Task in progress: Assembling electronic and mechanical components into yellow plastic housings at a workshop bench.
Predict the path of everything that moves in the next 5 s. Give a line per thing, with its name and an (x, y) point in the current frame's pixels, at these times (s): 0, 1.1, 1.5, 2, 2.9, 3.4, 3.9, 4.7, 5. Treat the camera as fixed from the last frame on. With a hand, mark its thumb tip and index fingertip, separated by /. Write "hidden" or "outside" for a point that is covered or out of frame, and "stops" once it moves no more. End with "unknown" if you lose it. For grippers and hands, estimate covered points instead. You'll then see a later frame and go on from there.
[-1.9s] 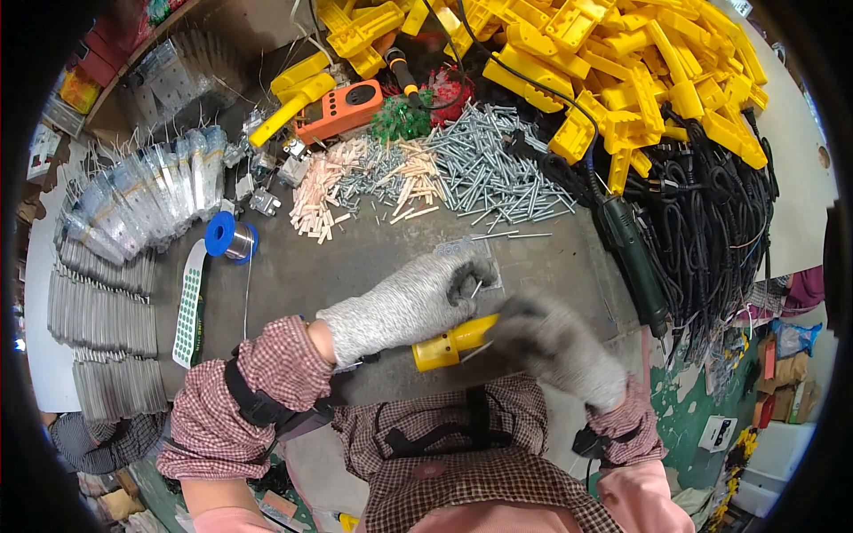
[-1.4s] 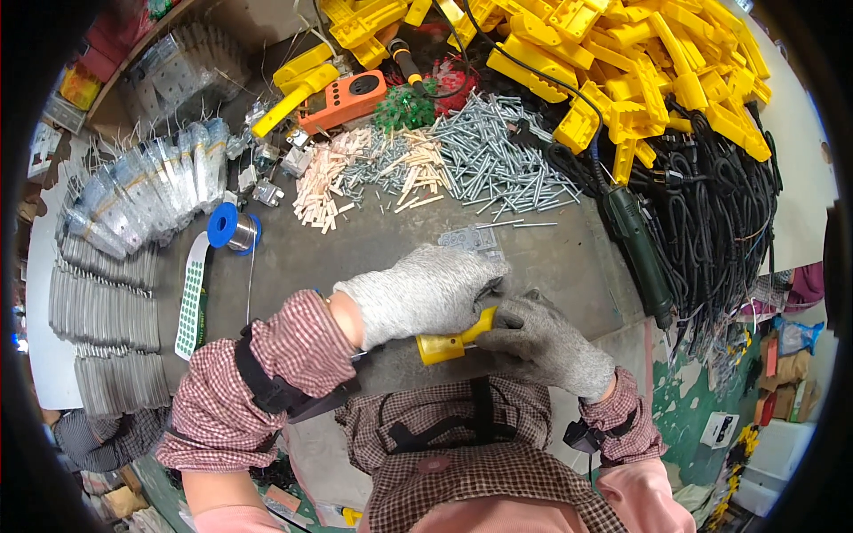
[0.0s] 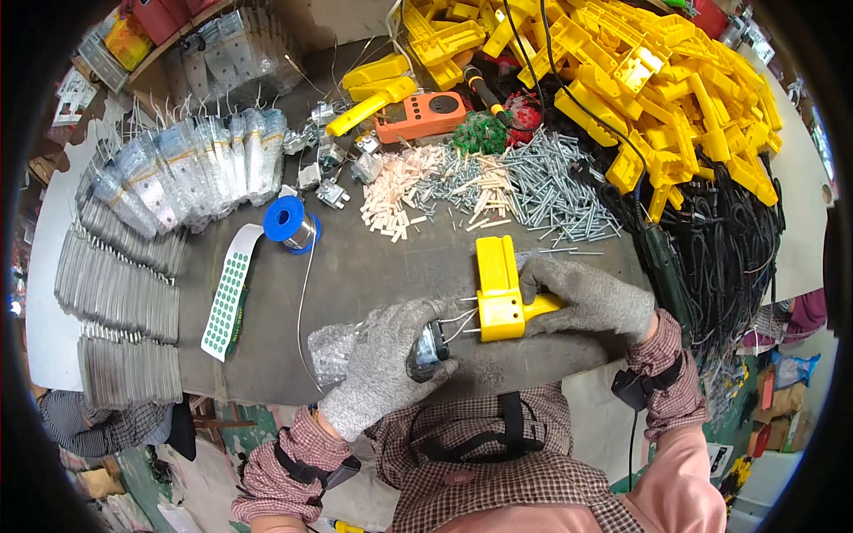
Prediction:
yellow T-shaped plastic housing: (504, 306) (461, 323) (461, 321) (463, 323) (458, 312) (449, 315) (430, 304) (472, 316) (497, 348)
dark green electric screwdriver: (664, 273) (693, 254) (604, 270) (597, 268) (608, 291) (594, 289) (600, 272) (662, 277) (662, 277)
left hand: (448, 368)/(436, 303) (441, 373)/(426, 321) (441, 368)/(429, 316) (445, 371)/(435, 318) (404, 369)/(434, 344) (401, 378)/(425, 352) (394, 355)/(409, 323) (419, 338)/(437, 303) (447, 360)/(485, 334)
right hand: (525, 334)/(527, 292) (711, 252)/(689, 211) (653, 248)/(638, 233) (651, 247)/(632, 233) (666, 275)/(644, 256) (651, 278)/(618, 264) (620, 259)/(578, 228) (770, 351)/(763, 336) (771, 351)/(762, 340)

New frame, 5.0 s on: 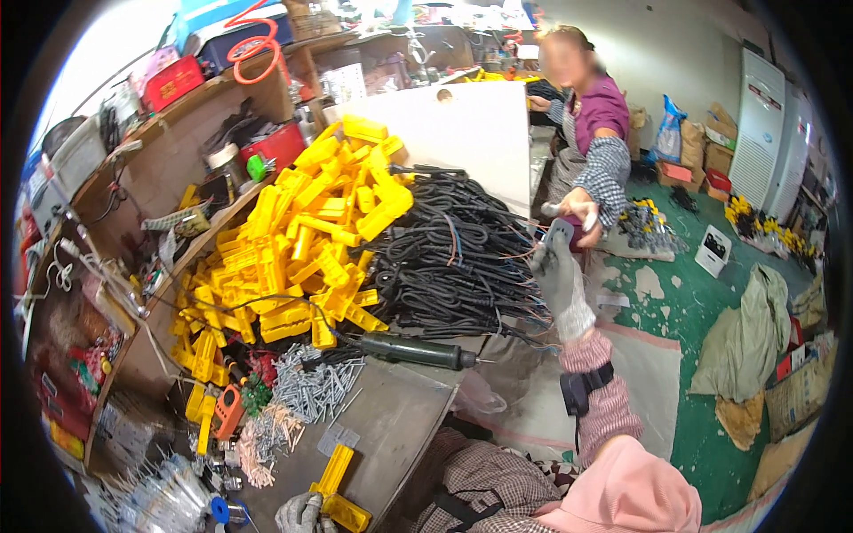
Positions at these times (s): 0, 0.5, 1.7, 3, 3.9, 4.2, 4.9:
yellow T-shaped plastic housing: (336, 496) (315, 503) (315, 503) (322, 498) (328, 497) stops
left hand: (326, 519)/(316, 496) outside outside/(211, 532) (350, 514)/(316, 492) stops
right hand: (559, 233)/(544, 242) outside (288, 418)/(291, 410) (254, 389)/(252, 380) (266, 394)/(258, 380) (267, 387)/(255, 376) (268, 389)/(261, 380)

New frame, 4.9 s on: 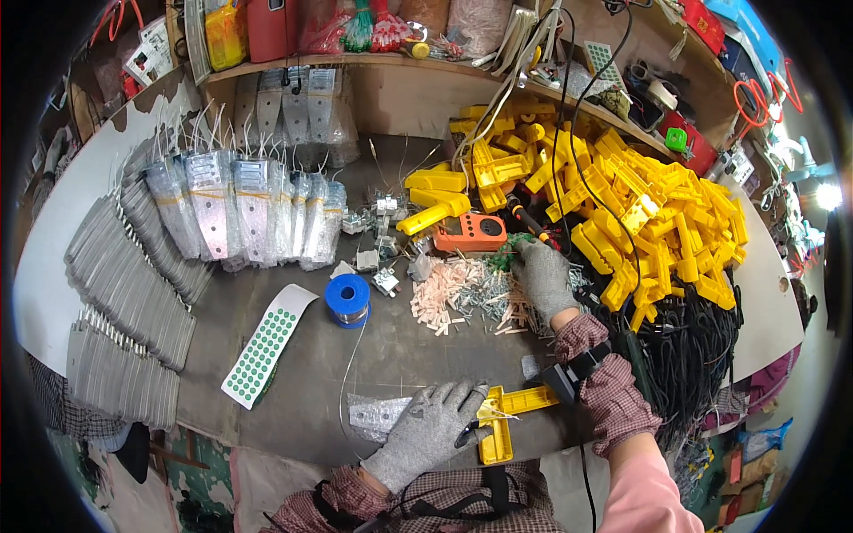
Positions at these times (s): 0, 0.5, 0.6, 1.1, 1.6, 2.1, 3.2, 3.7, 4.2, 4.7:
bubble-wrapped metal heating plate: (397, 417) (438, 416) stops
small indicator light with red wires: hidden hidden hidden hidden hidden hidden hidden hidden (549, 393) (503, 395)
left hand: (487, 433)/(480, 386) (513, 334)/(517, 306) (507, 307)/(516, 285) (489, 289)/(502, 262) (487, 281)/(500, 249) (504, 286)/(511, 253) (504, 291)/(512, 260) (500, 284)/(512, 258) (493, 418)/(501, 400) (483, 388)/(485, 382)
right hand: (518, 260)/(518, 246) (522, 267)/(521, 245) (517, 263)/(516, 244) (515, 260)/(518, 245) (516, 276)/(518, 264) (519, 229)/(515, 223) (510, 227)/(508, 222) (536, 240)/(532, 234) (526, 405)/(521, 392) (509, 406)/(506, 392)

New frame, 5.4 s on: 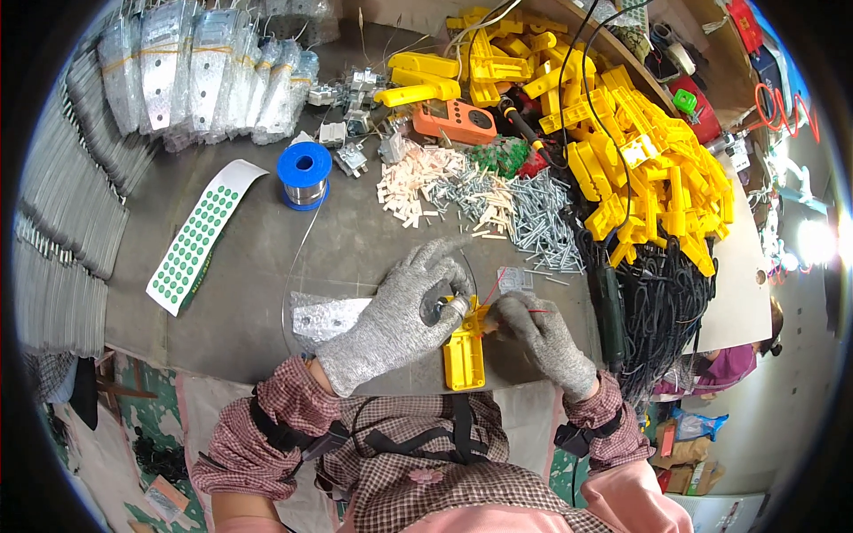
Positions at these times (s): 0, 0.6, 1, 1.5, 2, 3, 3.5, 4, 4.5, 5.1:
yellow T-shaped plastic housing: (465, 342) (465, 342) (465, 342) (465, 329) (489, 333) (495, 311) (486, 360) (471, 362) (489, 352) (489, 352)
bubble-wrapped metal heating plate: (346, 318) (346, 318) (346, 318) (372, 321) (344, 345) (345, 333) (361, 343) (358, 343) (350, 335) (350, 335)
small indicator light with red wires: (504, 306) (499, 311) (491, 325) (494, 339) (490, 386) (491, 393) (492, 397) (476, 334) (453, 306) (459, 301)
left hand: (459, 307)/(459, 294) (461, 309)/(463, 292) (460, 314)/(464, 298) (427, 361)/(433, 293) (486, 380)/(490, 315) (474, 341)/(482, 288) (467, 383)/(487, 332) (436, 389)/(459, 373) (449, 304)/(436, 264) (454, 305)/(430, 256)
right hand: (502, 311)/(488, 318) (502, 336)/(491, 317) (488, 341)/(473, 320) (532, 292)/(527, 270) (493, 350)/(496, 311) (488, 325)/(498, 296) (512, 337)/(491, 309) (481, 340)/(473, 331) (468, 315)/(465, 307) (474, 314)/(468, 306)

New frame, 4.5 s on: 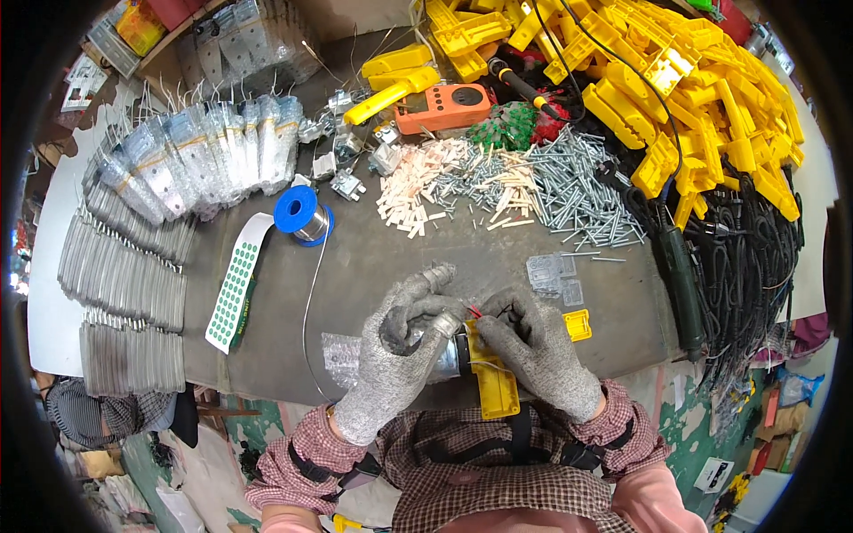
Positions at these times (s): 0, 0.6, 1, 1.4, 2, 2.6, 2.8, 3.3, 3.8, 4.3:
small indicator light with red wires: (475, 313) (481, 307) (491, 309) (481, 316) (490, 303) (486, 312) (481, 313) (468, 319) (469, 323) hidden
left hand: (454, 317)/(439, 274) (459, 318)/(433, 267) (455, 315)/(437, 261) (455, 322)/(432, 261) (456, 321)/(436, 266) (454, 325)/(433, 269) (456, 323)/(436, 267) (456, 321)/(431, 262) (430, 340)/(447, 313) (453, 324)/(438, 324)
right hand: (482, 325)/(483, 315) (489, 323)/(486, 313) (498, 308)/(491, 302) (493, 323)/(481, 307) (491, 318)/(485, 321) (497, 315)/(491, 317) (491, 319)/(488, 321) (472, 333)/(474, 321) stops

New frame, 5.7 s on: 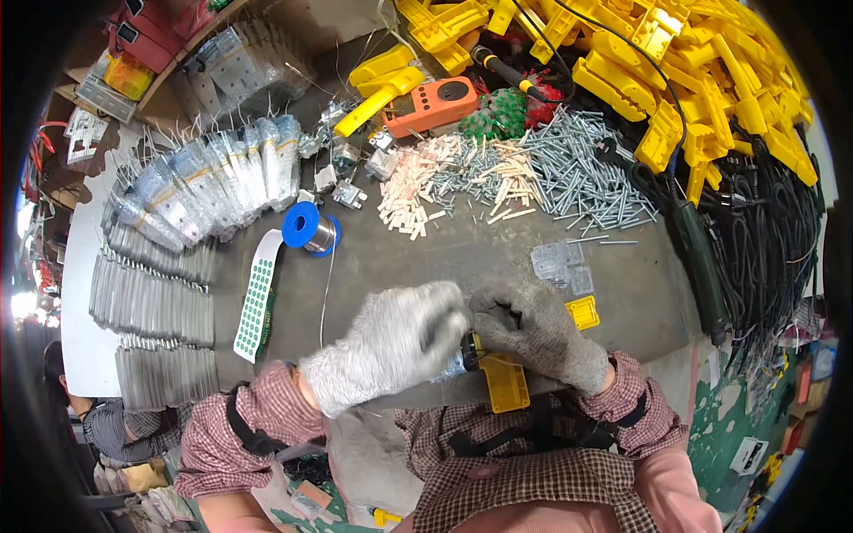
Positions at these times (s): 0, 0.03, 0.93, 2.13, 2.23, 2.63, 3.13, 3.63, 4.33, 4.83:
yellow T-shaped plastic housing: (504, 370) (504, 370) (504, 370) (504, 370) (504, 370) (504, 370) (504, 370) (504, 370) (522, 341) (497, 330)
small indicator light with red wires: hidden hidden (464, 313) (458, 310) (460, 311) (463, 313) (487, 318) (484, 324) hidden hidden
short cream insulating sleeve: hidden hidden hidden (428, 295) (427, 294) (435, 298) (444, 302) (453, 306) (486, 294) (486, 294)
left hand: (458, 317)/(448, 324) (454, 314)/(450, 331) (449, 297)/(441, 324) (436, 313)/(438, 291) (435, 309)/(437, 291) (450, 323)/(456, 306) (452, 305)/(439, 308) (453, 290)/(448, 298) (515, 218)/(515, 208) (500, 191)/(510, 168)
right hand: (479, 324)/(476, 308) (478, 324)/(476, 309) (474, 324)/(476, 308) (473, 326)/(470, 307) (474, 327)/(471, 308) (474, 327)/(474, 309) (465, 325)/(463, 304) (493, 330)/(487, 298) (569, 345)/(572, 318) (804, 226)/(806, 219)

